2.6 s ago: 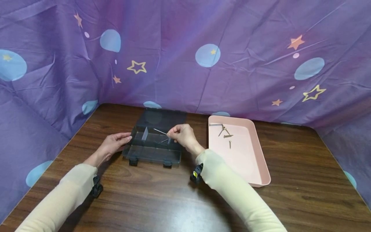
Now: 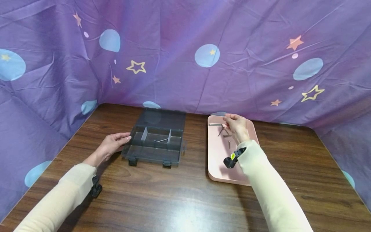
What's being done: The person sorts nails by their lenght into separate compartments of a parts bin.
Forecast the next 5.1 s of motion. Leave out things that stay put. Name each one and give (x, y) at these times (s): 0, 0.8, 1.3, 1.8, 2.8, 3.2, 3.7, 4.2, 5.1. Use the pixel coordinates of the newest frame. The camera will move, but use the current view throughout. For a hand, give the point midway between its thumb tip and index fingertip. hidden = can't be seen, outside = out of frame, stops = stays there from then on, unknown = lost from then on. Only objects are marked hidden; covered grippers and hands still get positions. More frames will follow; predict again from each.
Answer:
right hand: (228, 117) (231, 125) (229, 126) (227, 127) (227, 129) (227, 130) (228, 132) (228, 132) (232, 129)

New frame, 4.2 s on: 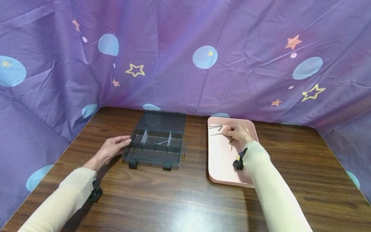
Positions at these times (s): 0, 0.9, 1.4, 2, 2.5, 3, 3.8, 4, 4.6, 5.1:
long silver nail: (216, 134) (219, 131) (221, 127) (203, 121) (183, 126) (166, 131) (156, 134) (156, 135) (161, 142) (161, 142)
right hand: (228, 133) (232, 130) (232, 127) (216, 122) (197, 126) (180, 132) (171, 134) (170, 135) (169, 136) (173, 130)

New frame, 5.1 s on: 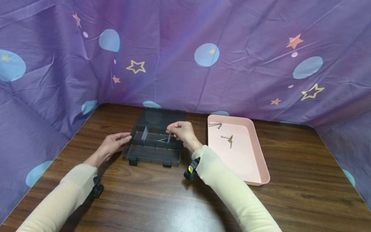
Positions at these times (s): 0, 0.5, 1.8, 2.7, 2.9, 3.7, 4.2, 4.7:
right hand: (174, 128) (194, 113) (228, 123) (225, 123) (225, 123) (224, 125) stops

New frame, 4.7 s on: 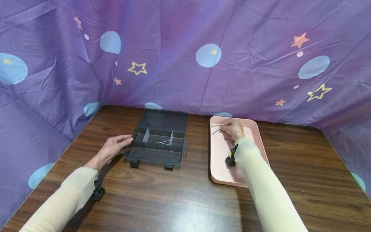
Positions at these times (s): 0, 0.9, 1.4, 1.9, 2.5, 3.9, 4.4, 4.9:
long silver nail: (216, 131) (217, 134) (216, 135) (216, 136) (217, 134) (219, 131) (219, 131) (223, 126)
right hand: (226, 128) (226, 131) (226, 132) (227, 133) (227, 131) (230, 128) (232, 128) (234, 128)

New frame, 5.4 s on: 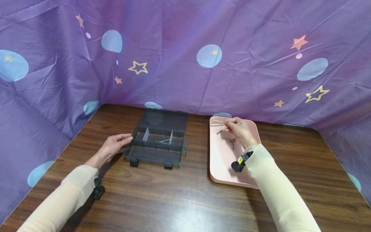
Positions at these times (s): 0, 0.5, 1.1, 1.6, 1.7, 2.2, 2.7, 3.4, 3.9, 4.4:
long silver nail: (219, 121) (204, 117) (185, 121) (170, 128) (168, 129) (160, 133) (160, 132) (163, 141) stops
right hand: (230, 122) (217, 119) (199, 122) (185, 128) (183, 129) (175, 132) (174, 132) (174, 133) (175, 131) (189, 118)

